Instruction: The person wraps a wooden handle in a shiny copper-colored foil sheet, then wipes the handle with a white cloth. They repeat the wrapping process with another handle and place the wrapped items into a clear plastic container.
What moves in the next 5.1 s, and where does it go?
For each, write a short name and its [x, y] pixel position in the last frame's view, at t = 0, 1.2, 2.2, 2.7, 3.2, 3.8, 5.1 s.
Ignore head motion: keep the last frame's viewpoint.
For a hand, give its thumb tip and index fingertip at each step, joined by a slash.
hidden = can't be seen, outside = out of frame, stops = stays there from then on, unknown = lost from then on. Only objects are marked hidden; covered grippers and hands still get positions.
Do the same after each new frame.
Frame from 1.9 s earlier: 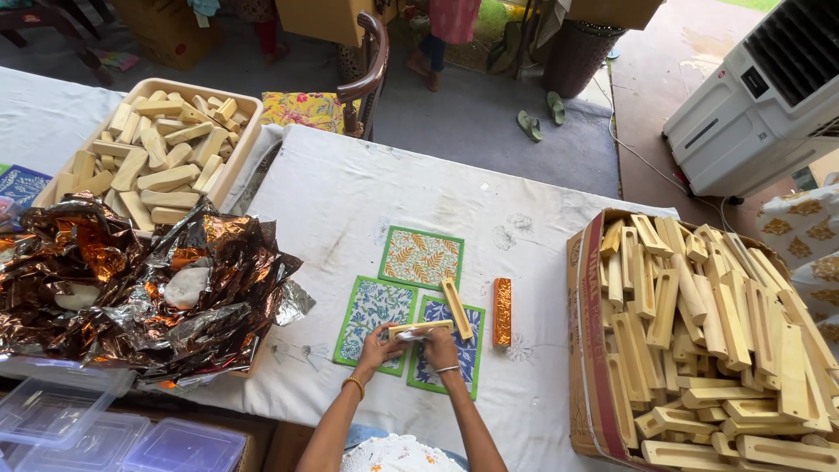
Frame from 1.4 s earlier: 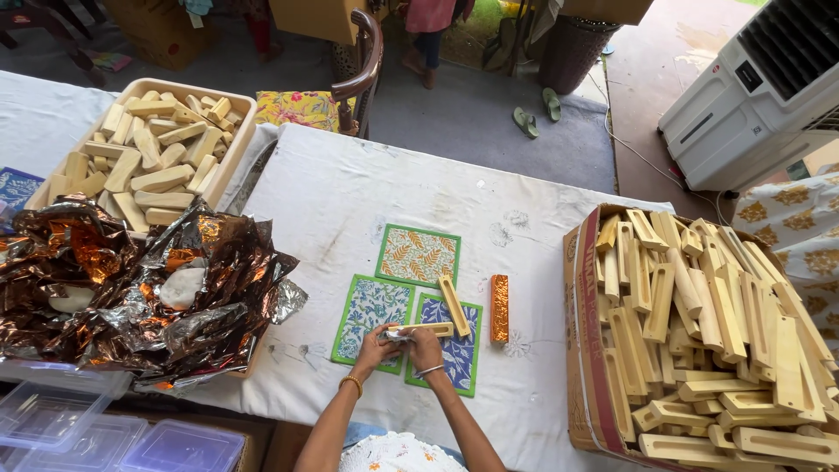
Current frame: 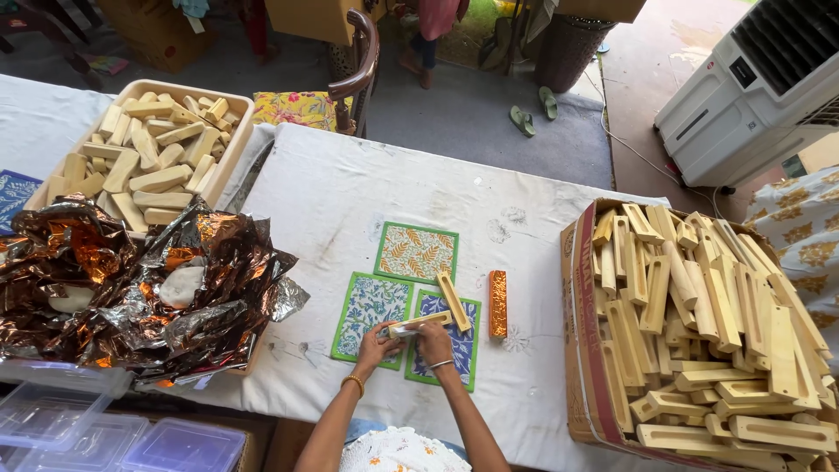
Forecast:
white cloth: [402, 330] [392, 330] [422, 317] [432, 317] [433, 319] [434, 319] [428, 322]
right hand: [419, 333]/[408, 325] [410, 334]/[400, 327] [433, 326]/[422, 313] [441, 324]/[431, 314] [446, 327]/[434, 319] [443, 331]/[434, 318] [437, 335]/[425, 315]

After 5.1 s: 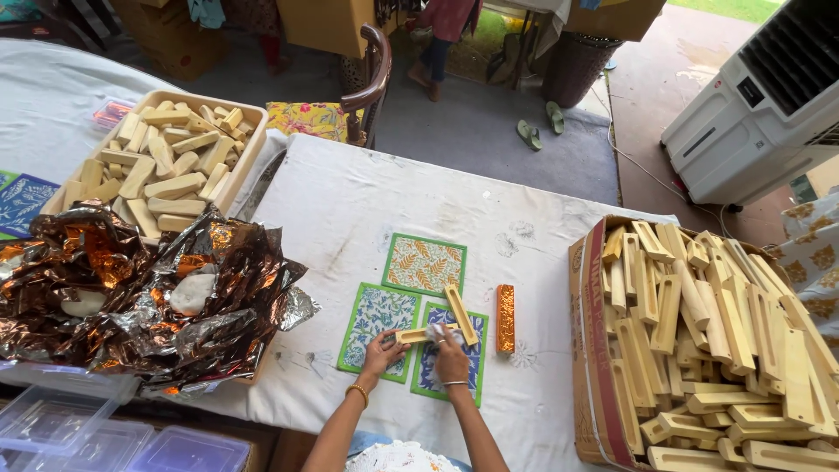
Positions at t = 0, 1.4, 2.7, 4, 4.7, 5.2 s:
white cloth: [437, 333] [413, 334] [416, 335] [456, 326] [403, 335] [451, 327]
left hand: [402, 341]/[400, 329] [391, 330]/[398, 328] [390, 328]/[398, 328] [408, 338]/[401, 330] [391, 341]/[392, 336] [399, 339]/[399, 331]
right hand: [445, 347]/[434, 326] [407, 356]/[392, 326] [414, 356]/[399, 323] [453, 339]/[444, 314] [394, 357]/[383, 331] [440, 350]/[446, 317]

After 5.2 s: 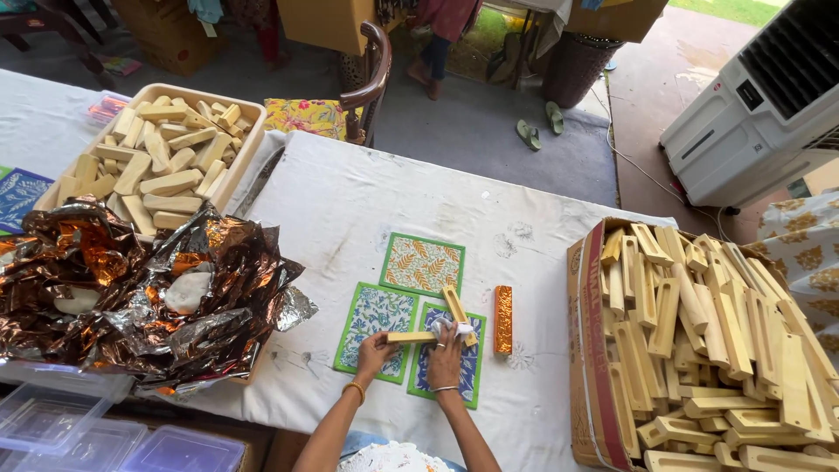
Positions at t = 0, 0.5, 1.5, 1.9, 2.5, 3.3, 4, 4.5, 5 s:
white cloth: [450, 330] [405, 331] [436, 322] [443, 328] [451, 328] [445, 327] [443, 329] [409, 334] [441, 333]
left hand: [397, 341]/[397, 333] [396, 340]/[396, 337] [402, 338]/[399, 333] [394, 331]/[399, 331] [399, 351]/[399, 328] [398, 354]/[401, 332] [404, 350]/[403, 332] [385, 324]/[397, 336] [384, 328]/[400, 334]
right hand: [438, 353]/[445, 320] [392, 361]/[387, 330] [409, 346]/[423, 317] [411, 347]/[430, 320] [450, 355]/[446, 318] [440, 350]/[431, 318] [440, 351]/[434, 318] [390, 367]/[394, 333] [404, 351]/[428, 319]

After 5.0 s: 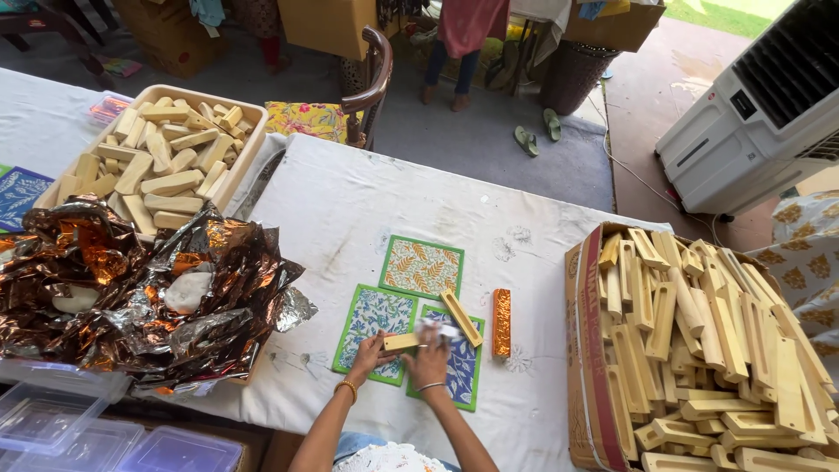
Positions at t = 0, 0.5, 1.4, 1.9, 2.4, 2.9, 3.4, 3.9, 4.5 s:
white cloth: [438, 333] [440, 326] [442, 327] [414, 331] [430, 330] [423, 329] [391, 335] [433, 330] [441, 327]
left hand: [382, 328]/[397, 334] [379, 328]/[395, 333] [378, 326]/[395, 332] [391, 335]/[394, 328] [394, 349]/[393, 335] stops
right hand: [401, 351]/[425, 319] [409, 348]/[431, 316] [410, 347]/[438, 319] [390, 356]/[403, 322] [405, 349]/[424, 319] [403, 351]/[414, 322] [376, 367]/[386, 331] [397, 352]/[419, 320] [409, 343]/[429, 317]

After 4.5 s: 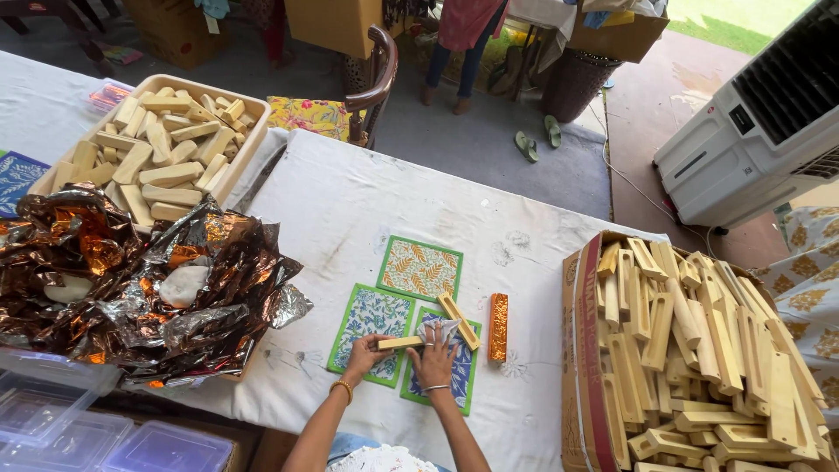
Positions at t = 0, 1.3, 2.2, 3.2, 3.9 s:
grooved wooden handle: [404, 342] [400, 343] [412, 351] [394, 327] [384, 331]
white cloth: [439, 333] [424, 334] [446, 342] [421, 350] [427, 346]
right hand: [407, 348]/[427, 322] [403, 357]/[417, 327] [425, 349]/[436, 326] [425, 371]/[427, 339] [431, 357]/[435, 355]

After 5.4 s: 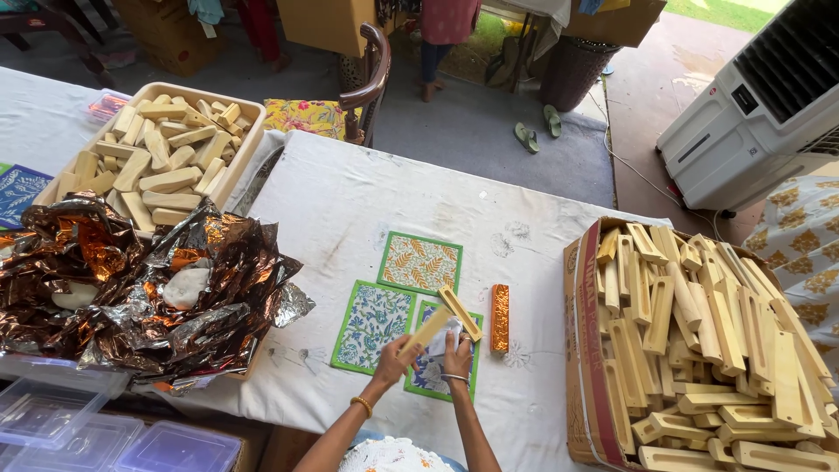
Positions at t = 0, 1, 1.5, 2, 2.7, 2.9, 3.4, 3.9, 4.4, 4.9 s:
grooved wooden handle: [425, 333] [436, 360] [438, 356] [444, 347] [435, 359] [434, 360] [434, 347] [432, 300] [429, 317] [427, 312]
white cloth: [443, 341] [459, 339] [458, 351] [440, 357] [456, 353] [463, 346] [454, 339] [418, 317] [435, 320] [440, 308]
left hand: [420, 343]/[422, 343] [430, 355]/[436, 374] [429, 372]/[416, 363] [414, 368]/[422, 351] [424, 355]/[429, 377] [422, 357]/[429, 376] [426, 352]/[425, 368] [415, 322]/[406, 308] [417, 332]/[411, 329] [414, 327]/[427, 341]
right hand: [451, 330]/[453, 336] [457, 324]/[455, 331] [446, 331]/[448, 335] [436, 331]/[441, 333] [464, 324]/[462, 333] [465, 326]/[464, 335] [457, 308]/[457, 319] [421, 290]/[422, 300] [433, 290]/[435, 297] [457, 285]/[425, 284]

